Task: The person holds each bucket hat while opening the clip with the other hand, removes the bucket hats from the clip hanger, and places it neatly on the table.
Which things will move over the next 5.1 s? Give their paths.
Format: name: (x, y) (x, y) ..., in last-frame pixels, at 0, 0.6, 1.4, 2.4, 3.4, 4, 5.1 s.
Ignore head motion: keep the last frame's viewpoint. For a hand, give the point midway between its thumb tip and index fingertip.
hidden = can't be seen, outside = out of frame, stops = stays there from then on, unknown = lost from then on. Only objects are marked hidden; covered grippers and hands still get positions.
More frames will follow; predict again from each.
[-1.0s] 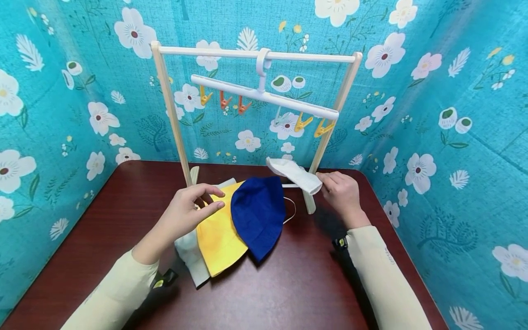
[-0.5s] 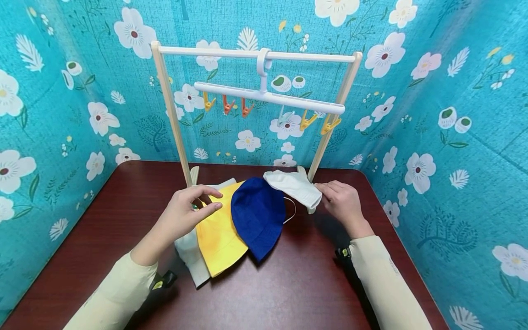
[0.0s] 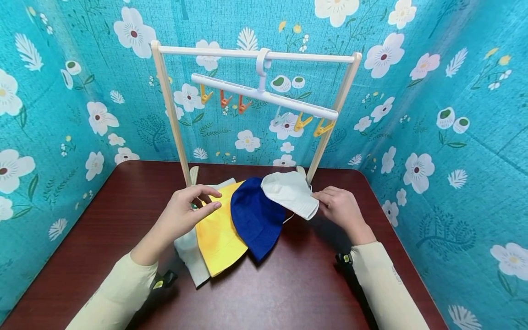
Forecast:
white bucket hat: (290, 192) (288, 200) (286, 206) (285, 210) stops
right hand: (318, 199) (315, 212) (310, 222) (309, 228) (309, 229) (309, 229) (309, 220)

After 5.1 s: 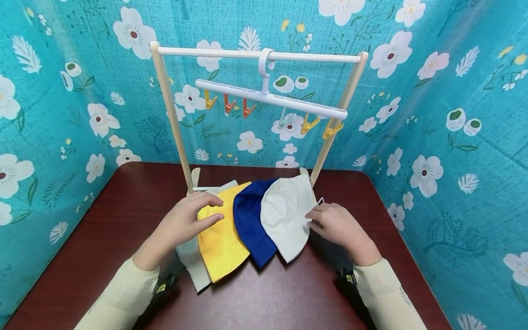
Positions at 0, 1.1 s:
left hand: (227, 212) (209, 200)
right hand: (312, 223) (317, 211)

